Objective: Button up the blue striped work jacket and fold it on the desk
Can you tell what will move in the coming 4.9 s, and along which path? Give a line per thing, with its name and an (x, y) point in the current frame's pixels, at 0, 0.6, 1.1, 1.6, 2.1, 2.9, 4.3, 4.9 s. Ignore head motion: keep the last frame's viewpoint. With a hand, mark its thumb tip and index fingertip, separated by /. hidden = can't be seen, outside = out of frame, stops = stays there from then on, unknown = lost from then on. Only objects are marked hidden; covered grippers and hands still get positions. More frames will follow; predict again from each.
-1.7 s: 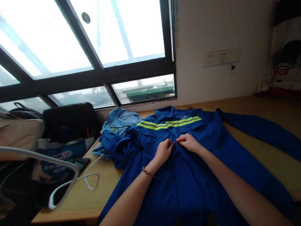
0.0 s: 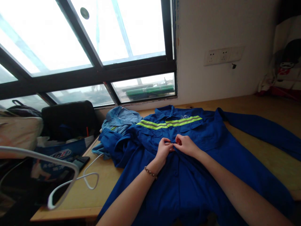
left hand: (174, 145)/(170, 141) (175, 136)/(173, 132) (172, 129)/(172, 125) (172, 127)/(171, 125) (179, 133)/(182, 131) (177, 131)/(179, 128) (174, 153)/(176, 153) (177, 152)/(173, 151)
right hand: (176, 144)/(177, 144) (176, 132)/(176, 136) (173, 133)/(174, 133) (175, 145)/(177, 147) (177, 147)/(179, 146) (178, 142)/(179, 145) unknown

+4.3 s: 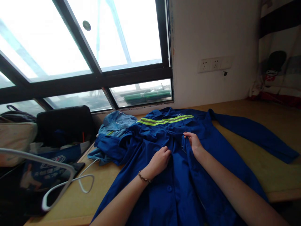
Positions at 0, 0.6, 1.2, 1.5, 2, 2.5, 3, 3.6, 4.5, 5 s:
dark blue work jacket with reflective stripes: (178, 155) (177, 160) (176, 162) (176, 162) (177, 163) (177, 164) (176, 163) (176, 159) (178, 142) (177, 141)
left hand: (170, 156)/(171, 157) (172, 156)/(169, 154) (171, 153)/(168, 153) (169, 154)/(166, 151) (167, 154)/(165, 150) (168, 154)/(166, 150) (172, 159)/(167, 151) (172, 148)/(171, 139) (170, 137)/(171, 130) (170, 149)/(171, 139)

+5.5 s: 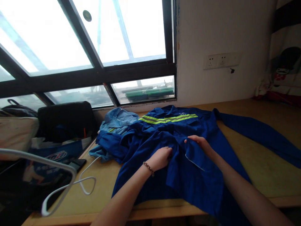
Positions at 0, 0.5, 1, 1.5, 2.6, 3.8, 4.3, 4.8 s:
dark blue work jacket with reflective stripes: (180, 142) (178, 143) (177, 142) (178, 140) (178, 140) (178, 138) (181, 141) (180, 149)
left hand: (170, 158)/(171, 158) (174, 166)/(170, 161) (172, 162)/(169, 162) (177, 154)/(174, 154) (176, 152)/(173, 151) (178, 152)/(177, 148) (178, 148)/(177, 145) (183, 198)/(179, 170)
right hand: (187, 139)/(183, 141) (182, 140)/(182, 141) (173, 158)/(173, 164) (177, 150)/(176, 154) (177, 153)/(177, 153) (176, 149)/(179, 152) (181, 160)/(181, 158) (187, 184)/(185, 170)

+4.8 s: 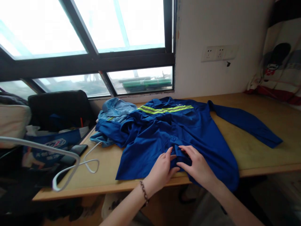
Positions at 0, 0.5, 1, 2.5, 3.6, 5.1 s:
dark blue work jacket with reflective stripes: (176, 132) (175, 141) (176, 143) (174, 140) stops
left hand: (177, 169)/(175, 149) (166, 189)/(172, 188) (160, 198)/(166, 198) (171, 159)/(170, 156) (173, 162)/(174, 165) (174, 165)/(174, 167)
right hand: (181, 158)/(180, 148) (181, 184)/(181, 181) (202, 160)/(201, 152) (173, 158)/(171, 158) (176, 160)/(175, 162) (177, 163)/(175, 160)

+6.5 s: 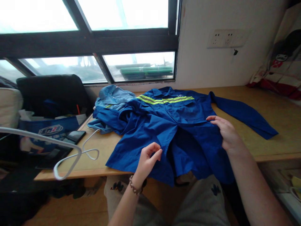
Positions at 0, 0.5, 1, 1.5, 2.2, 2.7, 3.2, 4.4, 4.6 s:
dark blue work jacket with reflective stripes: (175, 126) (175, 126) (176, 124) (179, 126) (176, 117) (172, 115) (172, 112) stops
left hand: (162, 149)/(161, 154) (170, 126)/(171, 127) (170, 124)/(169, 123) (177, 127)/(181, 122) (173, 111)/(174, 108) (172, 129)/(170, 128) (171, 122)/(169, 125) (174, 127)/(172, 120) (174, 126)/(171, 125)
right hand: (210, 122)/(206, 120) (197, 156)/(180, 148) (201, 129)/(202, 126) (219, 138)/(217, 136) (183, 135)/(185, 139) (174, 125)/(175, 128) (177, 133)/(178, 134) (180, 124)/(179, 127) (178, 123)/(178, 125)

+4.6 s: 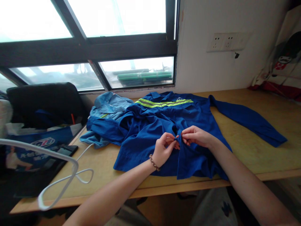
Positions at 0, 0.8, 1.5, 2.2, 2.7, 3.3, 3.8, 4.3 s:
left hand: (178, 142)/(174, 140) (176, 141)/(174, 140) (174, 138)/(171, 139) (174, 136)/(171, 133) (172, 129)/(172, 126) (173, 129)/(173, 127) (176, 140)/(176, 134) (180, 147)/(177, 148)
right hand: (183, 138)/(182, 140) (179, 137)/(177, 138) (176, 142)/(178, 143) (177, 137)/(179, 140) (174, 159)/(177, 157) (172, 155)/(176, 152) (189, 123)/(189, 127) (185, 128)/(185, 128)

